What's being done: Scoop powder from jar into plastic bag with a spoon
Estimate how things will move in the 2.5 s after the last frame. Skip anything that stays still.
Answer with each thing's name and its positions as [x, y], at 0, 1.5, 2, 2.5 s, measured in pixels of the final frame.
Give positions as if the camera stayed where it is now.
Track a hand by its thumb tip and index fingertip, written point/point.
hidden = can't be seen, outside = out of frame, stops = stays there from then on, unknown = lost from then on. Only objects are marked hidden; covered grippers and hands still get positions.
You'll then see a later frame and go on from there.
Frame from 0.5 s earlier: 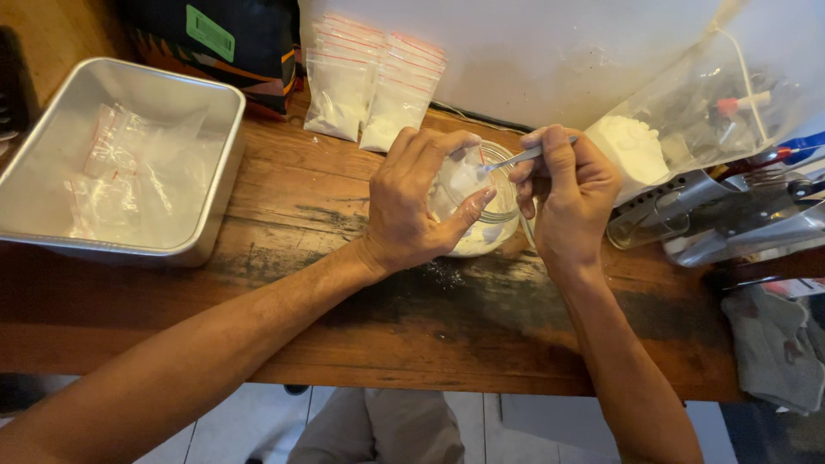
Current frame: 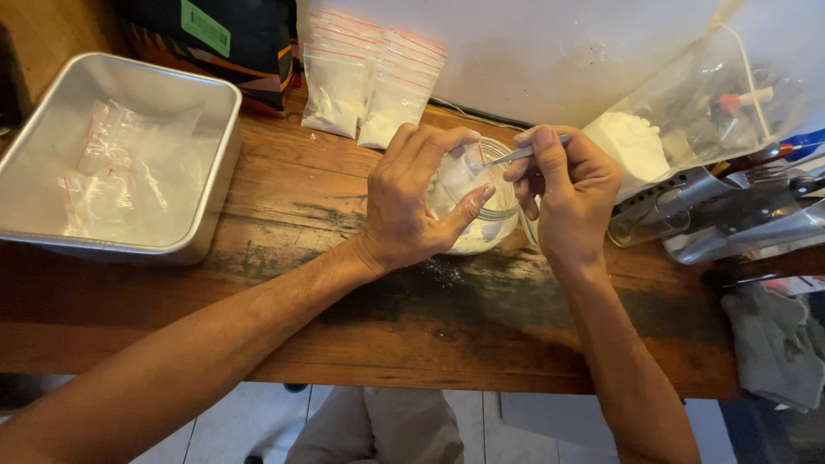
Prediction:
small metal spoon: [514, 155] [513, 158] [517, 155] [535, 148]
right hand: [544, 129]/[523, 140] [544, 131]/[526, 144] [553, 128]/[533, 138] [601, 124]/[565, 133]

